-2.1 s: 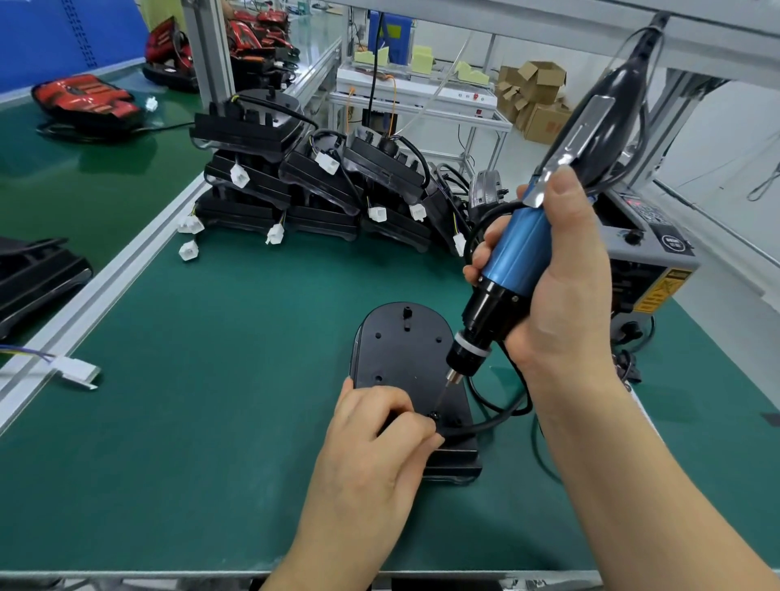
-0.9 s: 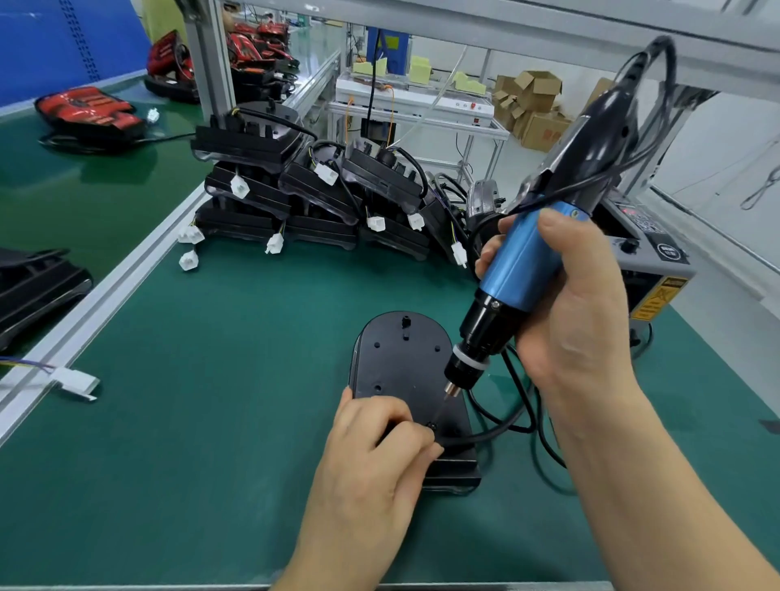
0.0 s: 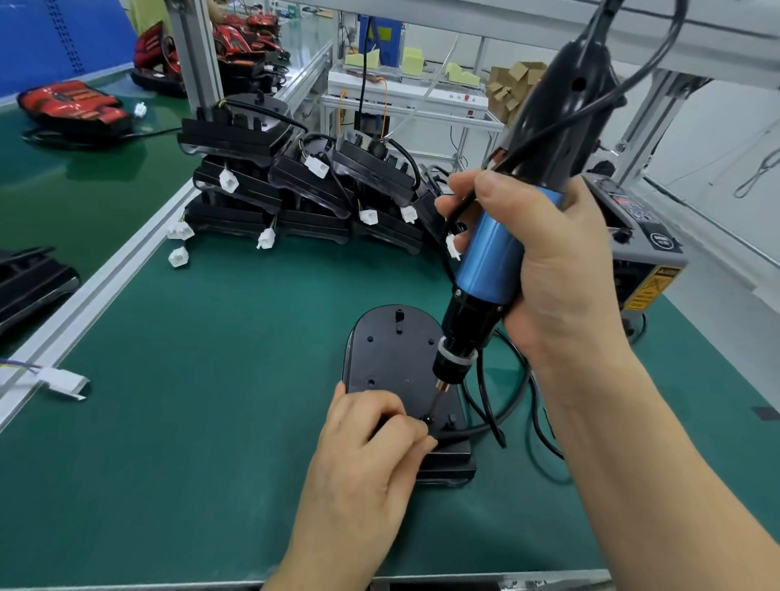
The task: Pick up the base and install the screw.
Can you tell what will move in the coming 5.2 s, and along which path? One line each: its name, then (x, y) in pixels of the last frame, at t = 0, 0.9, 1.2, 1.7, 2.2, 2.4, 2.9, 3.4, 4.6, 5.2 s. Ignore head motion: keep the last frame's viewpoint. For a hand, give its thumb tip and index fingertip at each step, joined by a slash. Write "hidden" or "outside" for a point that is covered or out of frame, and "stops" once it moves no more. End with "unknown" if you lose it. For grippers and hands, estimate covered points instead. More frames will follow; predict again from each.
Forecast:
blue and black electric screwdriver: (502, 244) (491, 249) (463, 252) (445, 239) (528, 225) (674, 243) (702, 381) (655, 390) (665, 396) (665, 396)
right hand: (472, 184)/(486, 170) (444, 184)/(468, 169) (407, 191)/(443, 176) (376, 193)/(414, 173) (470, 160)/(495, 148) (661, 165)/(664, 175) (683, 321)/(686, 345) (638, 334)/(666, 367) (613, 284)/(603, 293) (611, 283)/(618, 292)

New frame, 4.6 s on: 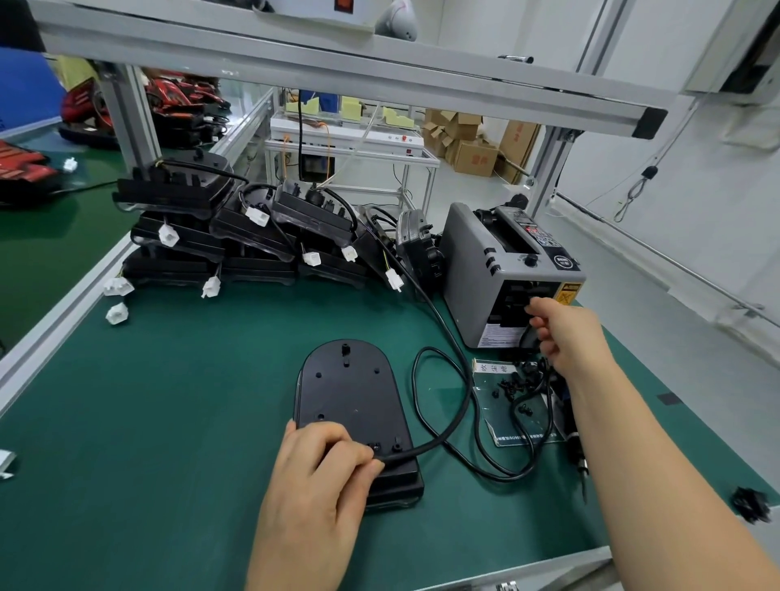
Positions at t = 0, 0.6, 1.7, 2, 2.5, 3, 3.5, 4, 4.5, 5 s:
left hand: (374, 459)/(366, 460) (374, 459)/(368, 461) (294, 412)/(302, 382) (293, 410)/(301, 380) (295, 413)/(303, 380) (314, 410)/(300, 382) (258, 442)/(315, 413) (261, 461)/(318, 411) (312, 426)/(296, 402) (308, 415)/(295, 398)
right hand: (530, 302)/(524, 310) (528, 300)/(534, 308) (317, 407)/(330, 417) (311, 407)/(323, 421) (314, 402)/(326, 417) (314, 404)/(327, 414) (363, 396)/(340, 402) (367, 401)/(343, 396) (437, 398)/(466, 386) (439, 350)/(433, 311)

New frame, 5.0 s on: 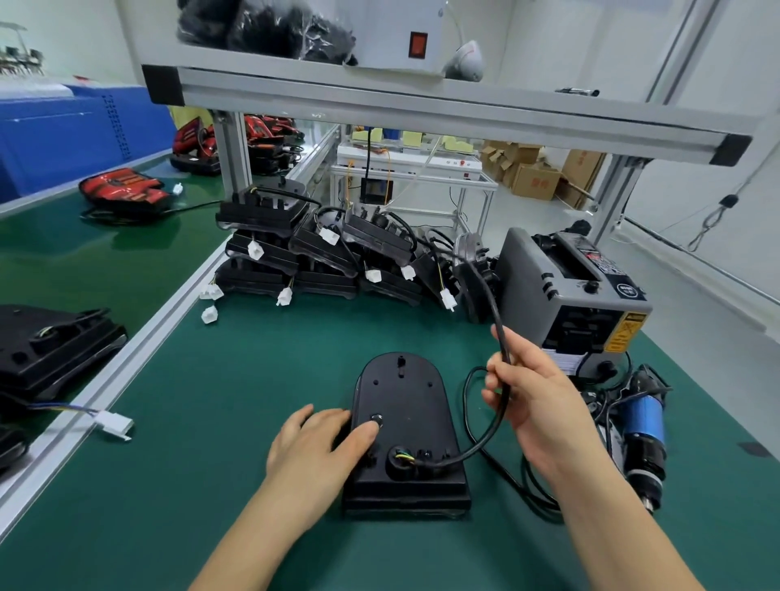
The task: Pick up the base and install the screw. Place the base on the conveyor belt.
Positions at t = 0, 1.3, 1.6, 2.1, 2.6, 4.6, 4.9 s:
black plastic base with cable: (405, 434) (405, 432) (407, 432) (409, 403) (387, 384) hidden (67, 292)
left hand: (365, 416)/(353, 401) (328, 376)/(333, 374) (358, 399)/(343, 379) (362, 393)/(343, 370) (349, 408)/(362, 392) unknown
right hand: (492, 368)/(487, 330) (436, 398)/(466, 380) (412, 419)/(449, 413) (431, 391)/(419, 390) (416, 370)/(407, 362) (328, 428)/(316, 415) (328, 427)/(316, 412)

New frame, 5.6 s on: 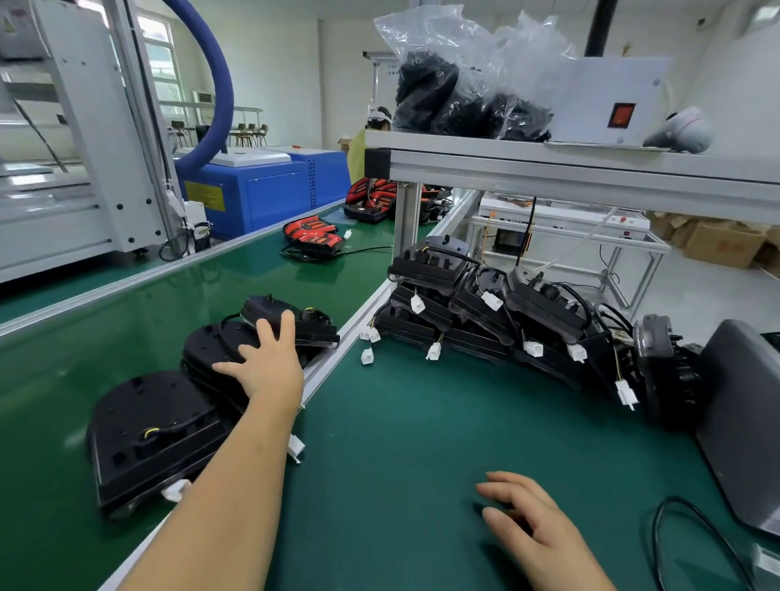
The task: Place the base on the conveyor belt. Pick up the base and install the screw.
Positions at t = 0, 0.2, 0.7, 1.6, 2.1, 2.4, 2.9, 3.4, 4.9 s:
black plastic base with cable: (290, 323) (293, 322) (296, 321) (313, 330) stops
black plastic base with cable: (547, 308) (547, 308) (547, 308) (545, 309) (559, 344) (555, 453) (558, 521) (558, 527) (583, 570)
black plastic base with cable: (484, 312) (484, 312) (484, 312) (484, 312) (484, 312) (484, 312) (477, 385) (481, 386) (494, 404)
left hand: (276, 371)/(283, 310) (288, 364)/(285, 315) (311, 343)/(284, 302) (488, 401)/(479, 411) (462, 353)/(476, 371) (499, 388)/(506, 411) (467, 380)/(433, 385) (484, 408)/(466, 406) (554, 576)/(574, 541)
right hand: (480, 515)/(470, 491) (479, 515)/(471, 496) (476, 509)/(469, 487) (548, 325)/(545, 276) (567, 374)/(568, 320) (590, 550)/(573, 456) outside/(554, 538) outside/(541, 542) outside

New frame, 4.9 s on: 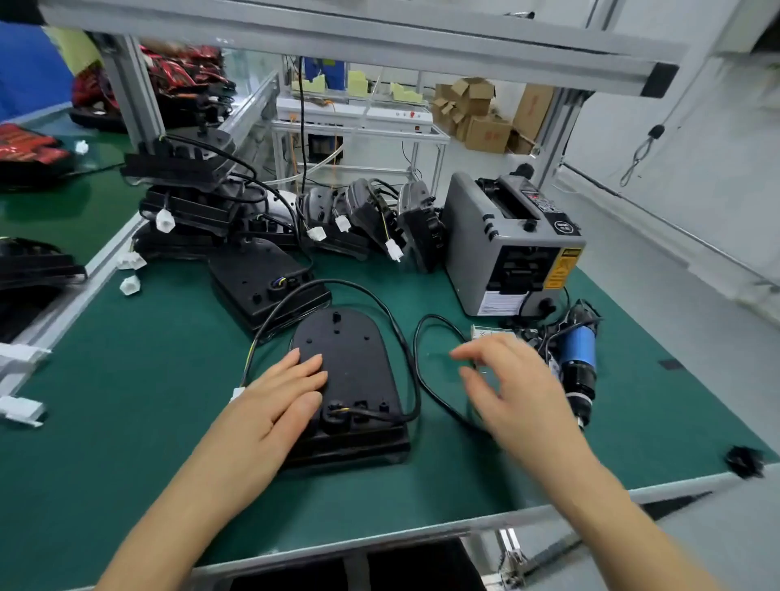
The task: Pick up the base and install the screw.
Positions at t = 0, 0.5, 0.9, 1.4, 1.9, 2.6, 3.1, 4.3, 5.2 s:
small black cable clip: hidden hidden hidden hidden (382, 360) (373, 363) (380, 370) (365, 408) (366, 405)
left hand: (314, 399)/(336, 368) (315, 399)/(336, 365) (317, 401)/(336, 367) (317, 392)/(337, 369) (370, 354)/(384, 348) (366, 363)/(361, 369) (353, 365)/(362, 371) (350, 417)/(353, 417) (364, 407)/(365, 415)
right hand: (463, 368)/(450, 354) (520, 332)/(519, 332) (527, 332)/(528, 332) (505, 324)/(498, 323) (382, 369)/(379, 359) (372, 367)/(366, 362) (383, 379)/(374, 385) (358, 421)/(383, 410) (359, 417)/(373, 416)

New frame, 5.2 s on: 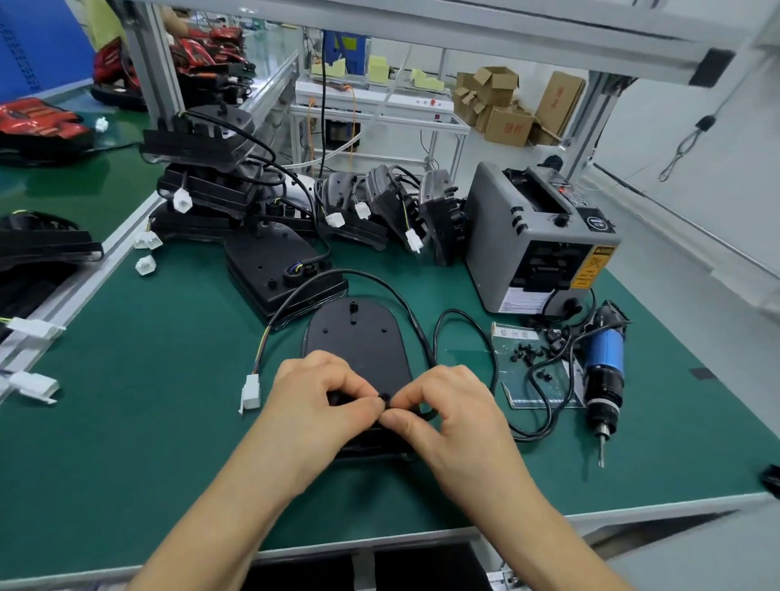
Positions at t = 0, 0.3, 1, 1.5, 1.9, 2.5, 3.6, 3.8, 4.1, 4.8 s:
left hand: (382, 403)/(383, 411) (379, 404)/(379, 417) (381, 400)/(386, 406) (380, 400)/(382, 413) (381, 400)/(386, 413) (382, 400)/(383, 408) (362, 412)/(368, 398) (366, 412)/(369, 405) (364, 415)/(368, 406) (375, 420)/(366, 404)
right hand: (377, 413)/(390, 413) (487, 354)/(478, 359) (514, 350)/(515, 350) (462, 354)/(458, 352) (382, 410)/(388, 405) (370, 403)/(387, 394) (378, 395)/(388, 398) (377, 399)/(385, 398) (368, 399)/(383, 394) (365, 399)/(383, 389)

